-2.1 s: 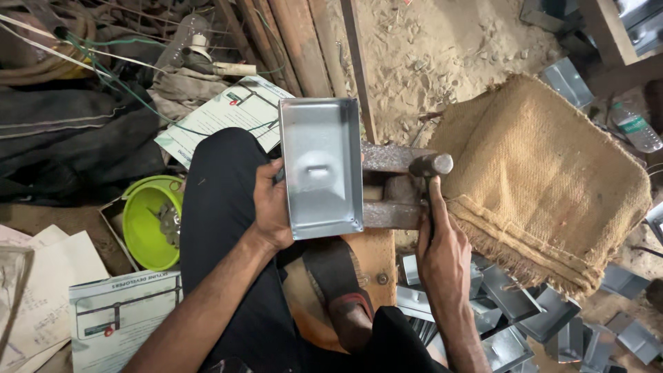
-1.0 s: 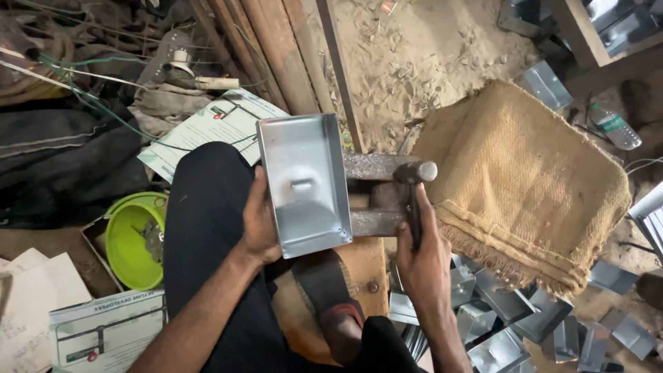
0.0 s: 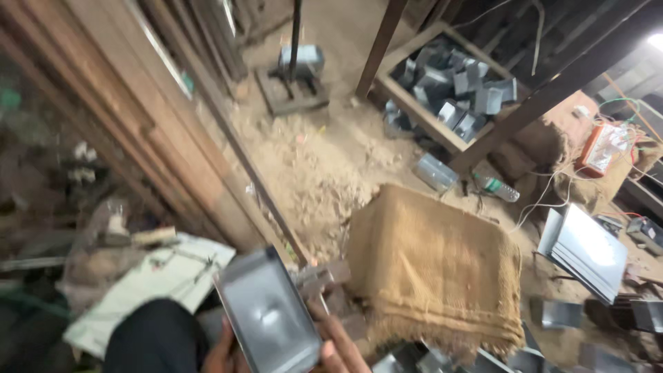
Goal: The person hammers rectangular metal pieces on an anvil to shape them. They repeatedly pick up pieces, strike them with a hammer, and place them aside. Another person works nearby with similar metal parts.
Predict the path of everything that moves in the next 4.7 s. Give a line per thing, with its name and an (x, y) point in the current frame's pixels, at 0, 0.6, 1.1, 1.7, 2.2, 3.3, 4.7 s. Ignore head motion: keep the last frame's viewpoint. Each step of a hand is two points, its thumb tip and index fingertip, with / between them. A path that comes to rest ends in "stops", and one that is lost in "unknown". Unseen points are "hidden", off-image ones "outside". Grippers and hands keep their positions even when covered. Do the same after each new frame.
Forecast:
rectangular sheet-metal box: (267, 314) (473, 91) hidden hidden hidden hidden hidden
small steel sledge hammer: (321, 296) (321, 296) (321, 296) (321, 296) (321, 296) (321, 296) (336, 331)
rectangular sheet-metal box: hidden hidden hidden outside outside outside (292, 294)
left hand: (224, 310)/(256, 301) (243, 284)/(262, 271) (245, 311)/(261, 287) (281, 339)/(268, 295) (287, 354)/(271, 301) unknown
right hand: (326, 346)/(322, 311) (517, 150)/(474, 151) (515, 314)/(455, 314) outside outside outside (347, 352)/(355, 331)

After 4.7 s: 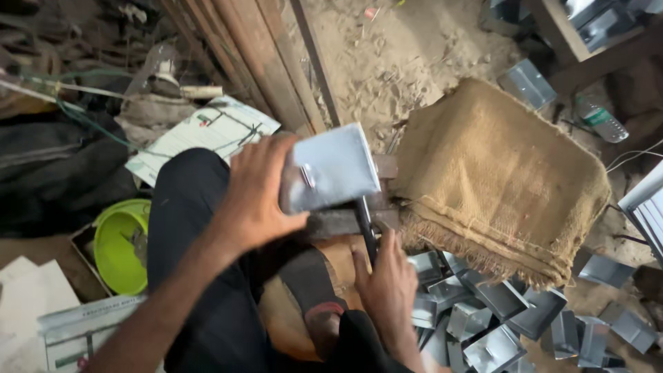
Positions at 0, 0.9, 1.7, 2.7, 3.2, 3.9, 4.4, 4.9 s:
small steel sledge hammer: (365, 223) (416, 232) (408, 211) (404, 191) (417, 182) (424, 228) (431, 228) (437, 228)
rectangular sheet-metal box: (327, 169) (322, 194) (327, 192) (330, 190) (329, 190) (333, 193) (326, 185) (338, 195)
left hand: (306, 217)/(299, 139) (314, 233)/(311, 140) (348, 249)/(306, 167) (350, 246)/(301, 166) (348, 244)/(302, 166) (338, 233)/(286, 183) (309, 206)/(289, 164) (321, 229)/(344, 155)
right hand: (371, 244)/(385, 228) (420, 273)/(414, 287) (408, 259)/(415, 261) (397, 247)/(405, 256) (399, 248)/(405, 253) (422, 272)/(417, 294) (431, 268)/(423, 292) (436, 270)/(426, 294)

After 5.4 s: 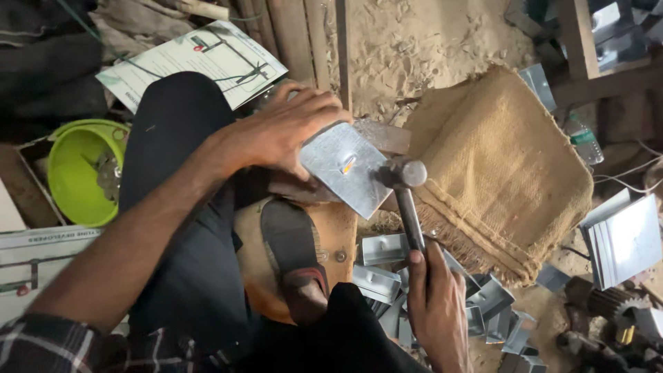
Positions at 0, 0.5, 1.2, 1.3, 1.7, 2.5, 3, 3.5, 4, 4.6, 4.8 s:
small steel sledge hammer: (407, 206) (395, 189) (404, 194) (414, 200) (427, 203) (441, 203) (434, 209) (431, 210) (446, 226) stops
rectangular sheet-metal box: (345, 166) (347, 170) (344, 167) (344, 168) (346, 167) (351, 161) (349, 161) (348, 162) (344, 168) (364, 175) (364, 176)
left hand: (303, 190)/(349, 122) (306, 190)/(349, 125) (302, 188)/(347, 127) (301, 188)/(347, 127) (301, 187)/(348, 124) (332, 191)/(352, 157) (332, 191)/(355, 154) (328, 193)/(354, 156) (318, 196)/(349, 163) (333, 203)/(364, 170) (330, 202)/(365, 168)
right hand: (418, 253)/(417, 257) (395, 232)/(393, 230) (402, 232)/(402, 231) (404, 235)/(406, 234) (410, 231)/(408, 224) (438, 226)/(410, 240) (430, 225)/(399, 236) (428, 226)/(397, 235) (493, 288)/(471, 278) outside outside

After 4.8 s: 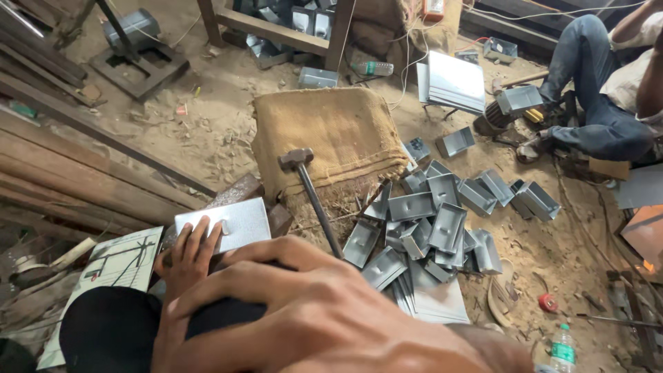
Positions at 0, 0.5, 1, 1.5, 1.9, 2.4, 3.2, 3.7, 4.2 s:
small steel sledge hammer: (309, 190) (309, 190) (309, 190) (291, 177) (286, 185) (235, 222) (230, 218) (259, 200) (246, 233)
rectangular sheet-metal box: (223, 229) (221, 229) (220, 233) (205, 233) (209, 238) stops
left hand: (228, 264)/(216, 225) (225, 260)/(215, 230) (188, 248)/(162, 232) (226, 259)/(180, 218) (223, 270)/(179, 221) (221, 274)/(180, 225) (225, 270)/(177, 226) (220, 270)/(176, 226) (215, 268)/(178, 224)
right hand: outside (366, 279)/(355, 280) (314, 181)/(325, 157) (306, 204)/(304, 175) (301, 202)/(313, 219) (261, 231)/(271, 231) (253, 230)/(269, 226) (272, 218)/(282, 223) (276, 237)/(281, 230)

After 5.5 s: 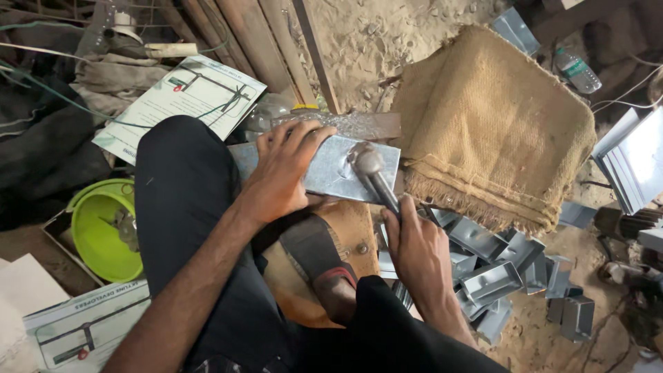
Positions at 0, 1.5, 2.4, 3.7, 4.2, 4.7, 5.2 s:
small steel sledge hammer: (377, 180) (472, 119) (442, 134) (510, 156) (475, 183) (444, 216) (399, 227)
rectangular sheet-metal box: (346, 168) (348, 168) (343, 165) (347, 157) (344, 153) stops
left hand: (329, 201)/(331, 128) (344, 169)/(315, 167) (341, 168)/(314, 163) (343, 162)/(320, 147) (342, 159)/(320, 134) stops
right hand: (387, 212)/(400, 211) (463, 170)/(449, 175) (444, 185)/(450, 179) (475, 204)/(457, 204) (452, 218)/(440, 208) (433, 235)/(429, 237) (417, 264)/(415, 253)

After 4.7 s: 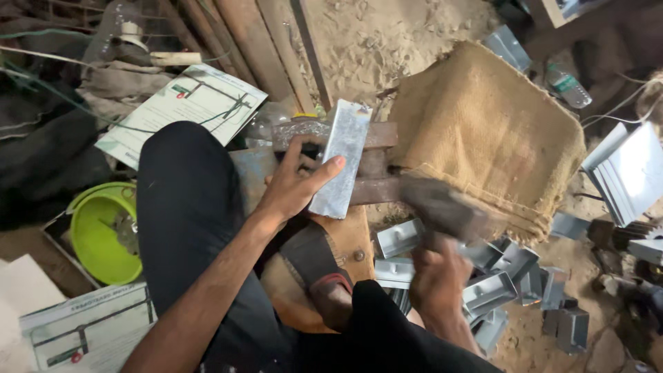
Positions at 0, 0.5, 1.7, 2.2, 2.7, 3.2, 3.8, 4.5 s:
small steel sledge hammer: (438, 220) (395, 232) (455, 211) (457, 207) (458, 216) (451, 214) (464, 214) (391, 218)
rectangular sheet-metal box: (340, 159) (339, 159) (305, 139) (315, 113) (313, 127) (335, 153) (336, 167) (338, 167)
left hand: (339, 164)/(321, 144) (338, 164)/(320, 143) (278, 147)/(312, 134) (305, 145)/(322, 118) (311, 166)/(316, 135) (324, 166)/(340, 161) (311, 173)/(296, 143) (336, 175)/(312, 132)
right hand: (427, 238)/(424, 241) (412, 267)/(411, 257) (454, 218)/(435, 240) (457, 212)/(433, 232) (458, 227)/(434, 247) (456, 225)/(429, 241) (467, 242)/(448, 249) (429, 277)/(414, 231)

